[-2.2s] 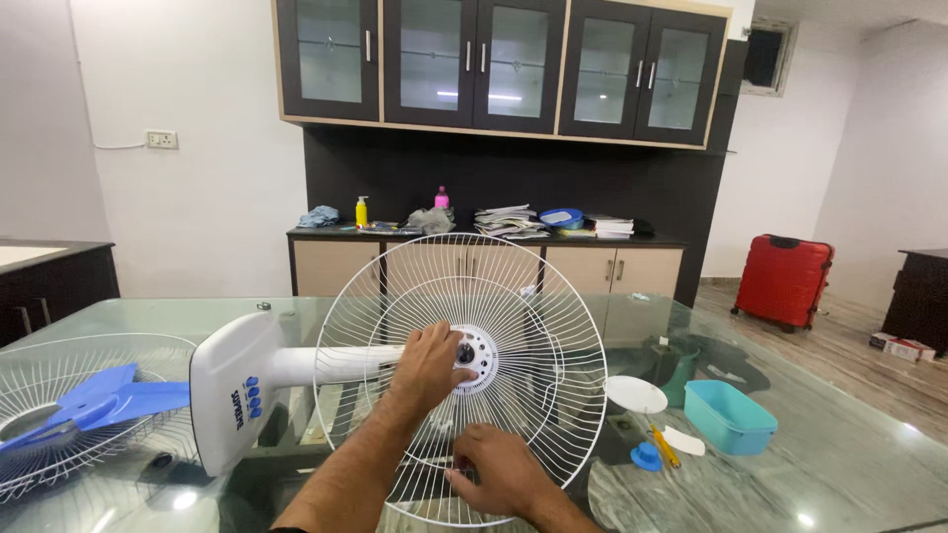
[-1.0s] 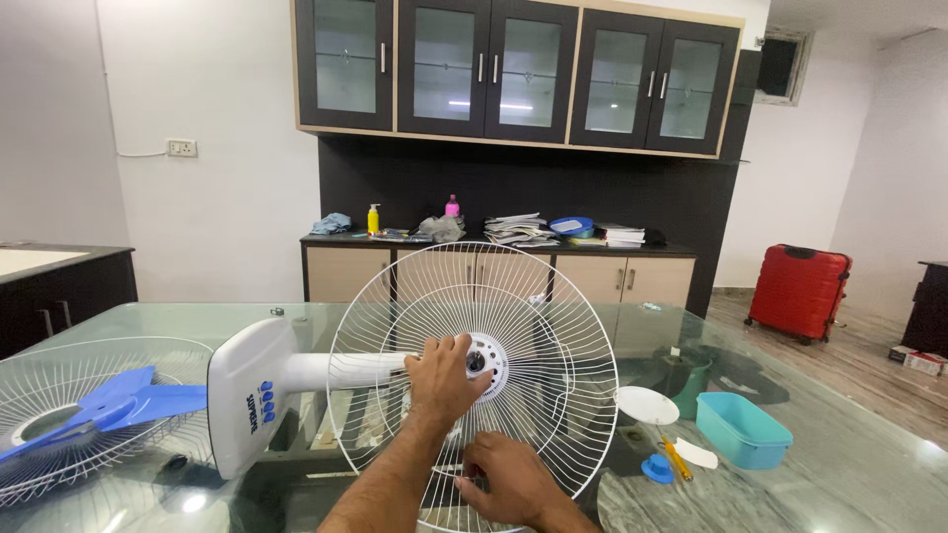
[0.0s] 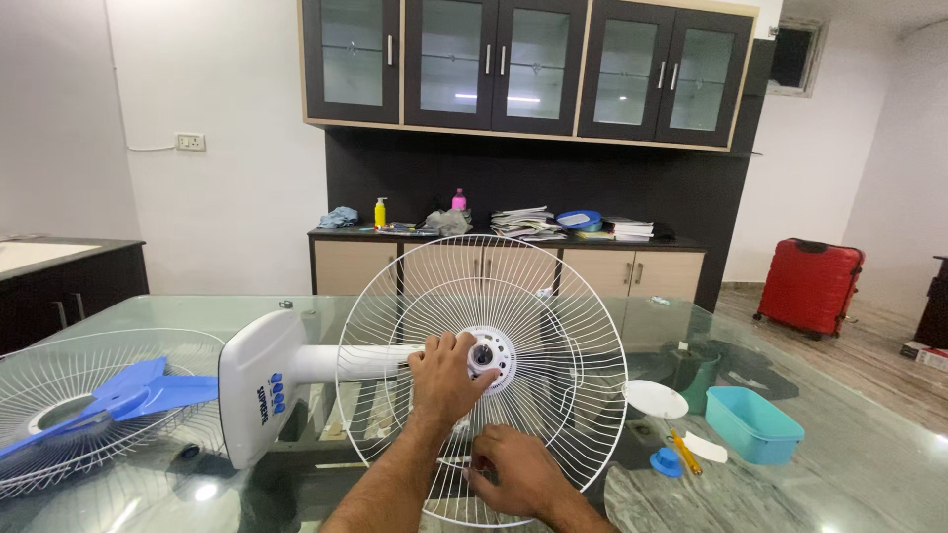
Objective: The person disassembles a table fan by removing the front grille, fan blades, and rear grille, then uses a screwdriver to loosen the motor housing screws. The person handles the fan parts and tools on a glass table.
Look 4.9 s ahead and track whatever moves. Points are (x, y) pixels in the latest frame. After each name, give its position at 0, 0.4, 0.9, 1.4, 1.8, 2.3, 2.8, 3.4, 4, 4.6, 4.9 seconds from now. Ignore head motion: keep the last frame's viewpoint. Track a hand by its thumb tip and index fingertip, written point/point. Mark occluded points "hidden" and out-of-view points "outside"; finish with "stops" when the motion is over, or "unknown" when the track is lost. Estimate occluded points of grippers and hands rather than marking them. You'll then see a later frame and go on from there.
left hand: (495, 377)/(469, 342) (487, 383)/(474, 341) (487, 381)/(463, 348) (494, 395)/(461, 358) (494, 395)/(460, 342) (494, 396)/(460, 358) (494, 396)/(460, 358) (493, 397)/(462, 350) (493, 395)/(460, 351) (492, 396)/(459, 367) (492, 395)/(459, 369)

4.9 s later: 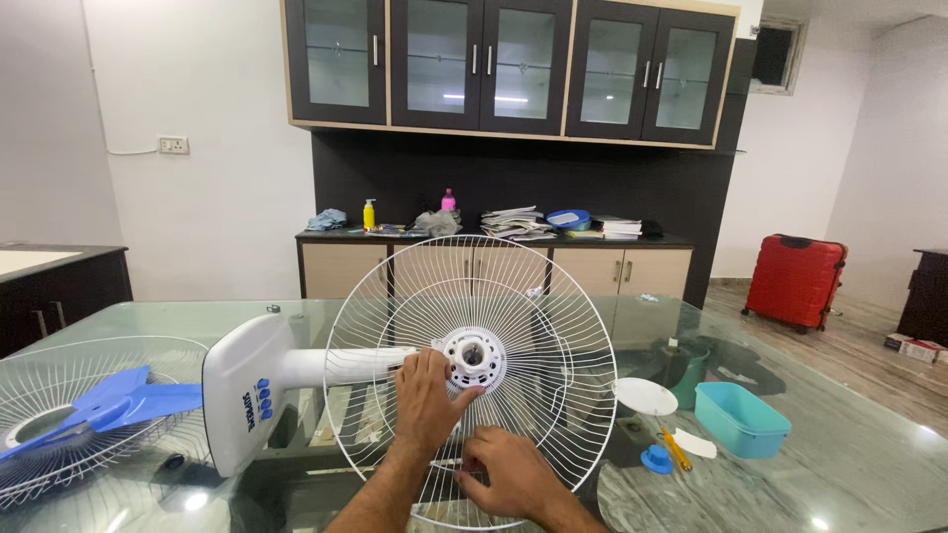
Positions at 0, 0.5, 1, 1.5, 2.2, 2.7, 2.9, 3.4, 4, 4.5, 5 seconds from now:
white plastic locking nut: (471, 354) (471, 357) (470, 358) (471, 360) (247, 244) (184, 292) (399, 321) (493, 435) (719, 452) stops
left hand: (484, 393)/(451, 368) (486, 394)/(454, 346) (482, 381)/(462, 339) (474, 390)/(479, 345) (269, 263)/(220, 235) (207, 313)/(160, 288) (407, 354)/(382, 308) (485, 475)/(476, 410) (486, 483)/(473, 408) (484, 479)/(470, 404) (469, 452)/(463, 396)
right hand: (461, 481)/(476, 473) (460, 482)/(474, 474) (460, 481)/(474, 475) (461, 473)/(477, 472) (461, 473)/(476, 470) (457, 476)/(471, 470) (461, 476)/(471, 472) (491, 427)/(487, 409) (724, 453)/(740, 454) (715, 438)/(719, 434) (573, 422)/(590, 416)

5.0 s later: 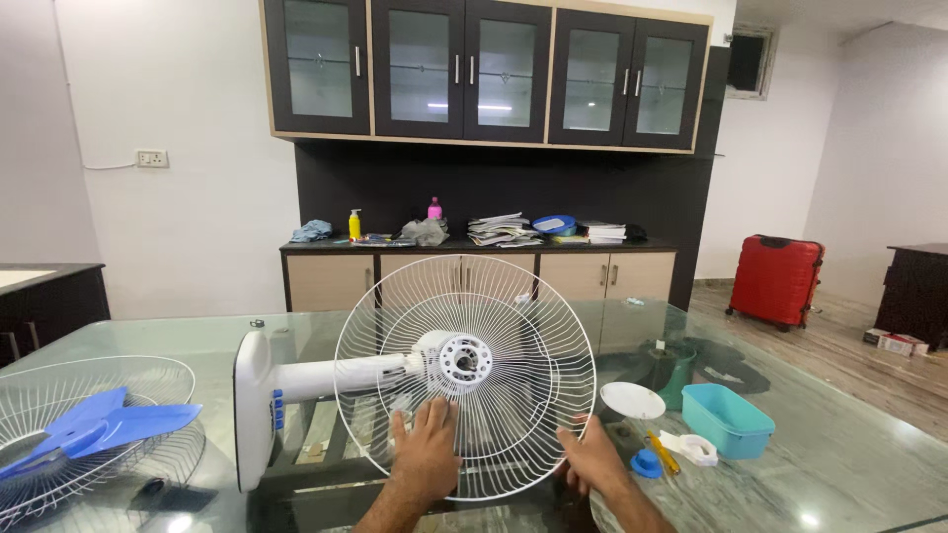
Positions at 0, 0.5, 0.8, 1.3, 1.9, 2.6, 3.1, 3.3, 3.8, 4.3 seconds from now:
white wire rear fan grille: (465, 373) (478, 379) (473, 382) (469, 371) (492, 352) (628, 356) (619, 361) stops
left hand: (458, 461)/(451, 404) (381, 415)/(333, 383) (379, 432)/(347, 416) (382, 426)/(363, 402) (384, 423)/(371, 398) (391, 428)/(395, 420) (392, 434)/(399, 424) (391, 434)/(399, 424) (394, 434)/(404, 432) (396, 437)/(405, 438)
right hand: (561, 428)/(578, 421) (586, 442)/(588, 426) (586, 442)/(587, 426) (581, 427)/(594, 418) (587, 428)/(588, 414) (629, 389)/(629, 398) (620, 375)/(616, 381) (615, 391)/(613, 387) (600, 398)/(611, 406) (529, 413)/(526, 414)

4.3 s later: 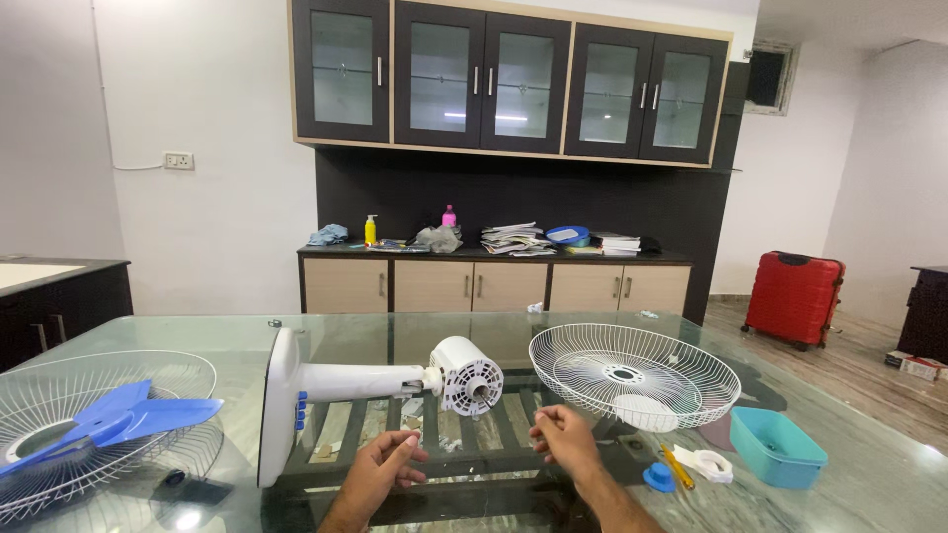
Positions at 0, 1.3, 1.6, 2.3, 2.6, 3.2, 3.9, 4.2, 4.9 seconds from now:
white fan body with base and motor: (357, 382) (360, 372) (351, 370) (345, 425) (362, 438) (353, 429) (354, 432) (349, 443) (346, 439)
yellow-handled screwdriver: (675, 466) (665, 427) (619, 401) (521, 411) (521, 417) (529, 415) (541, 417) (533, 433) (531, 435)
left hand: (409, 438)/(417, 439) (333, 360)/(313, 344) (306, 418)/(238, 387) (272, 418)/(232, 416) (387, 406)/(364, 351) (479, 484)/(463, 393) (483, 452)/(463, 380) stops
right hand: (539, 417)/(536, 418) (674, 447)/(684, 446) (624, 410)/(644, 414) (534, 429)/(535, 428) (526, 434)/(535, 430) (534, 433)/(540, 432) (543, 428)/(545, 414) (539, 445)/(540, 431) (535, 444)/(538, 429)

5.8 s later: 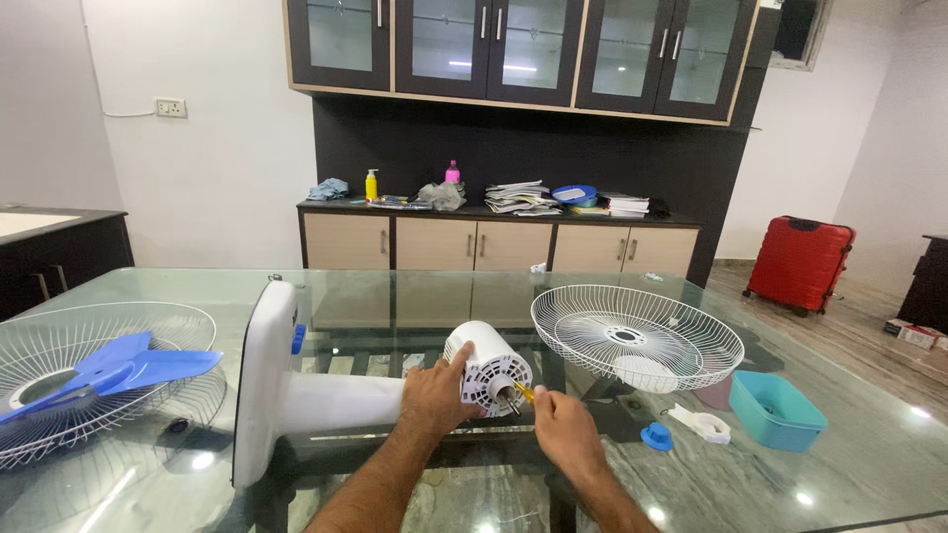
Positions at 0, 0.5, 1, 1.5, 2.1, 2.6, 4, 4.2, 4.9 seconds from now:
right hand: (537, 388)/(542, 417) (526, 398)/(538, 411) (525, 401)/(537, 412) (528, 397)/(539, 414) (540, 394)/(541, 393) (534, 401)/(536, 399) (532, 394)/(539, 383) stops

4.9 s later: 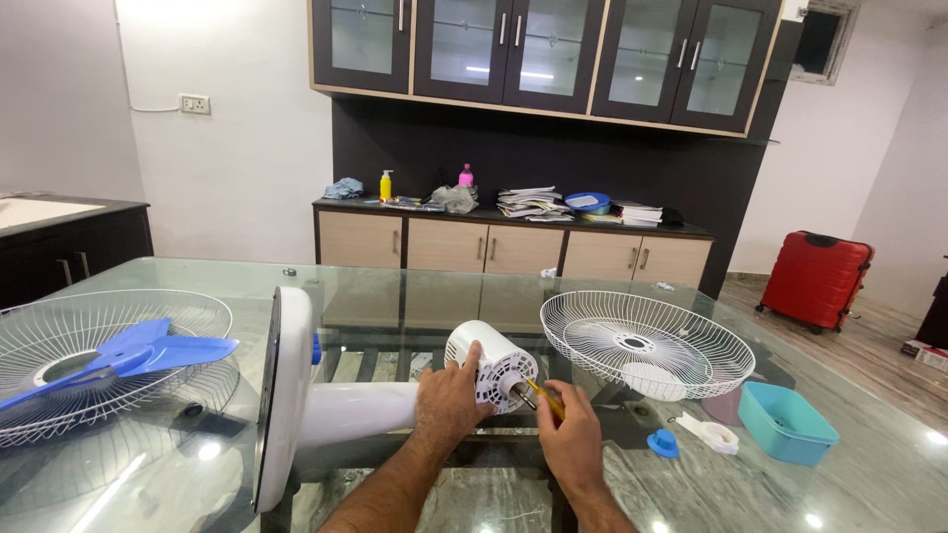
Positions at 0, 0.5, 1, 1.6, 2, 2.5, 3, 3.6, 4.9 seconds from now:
right hand: (542, 397)/(550, 384) (537, 398)/(542, 386) (540, 402)/(544, 390) (543, 393)/(548, 392) (538, 397)/(545, 396) (540, 403)/(547, 399) (537, 395)/(549, 398) (537, 389)/(547, 411) (525, 376)/(538, 390)

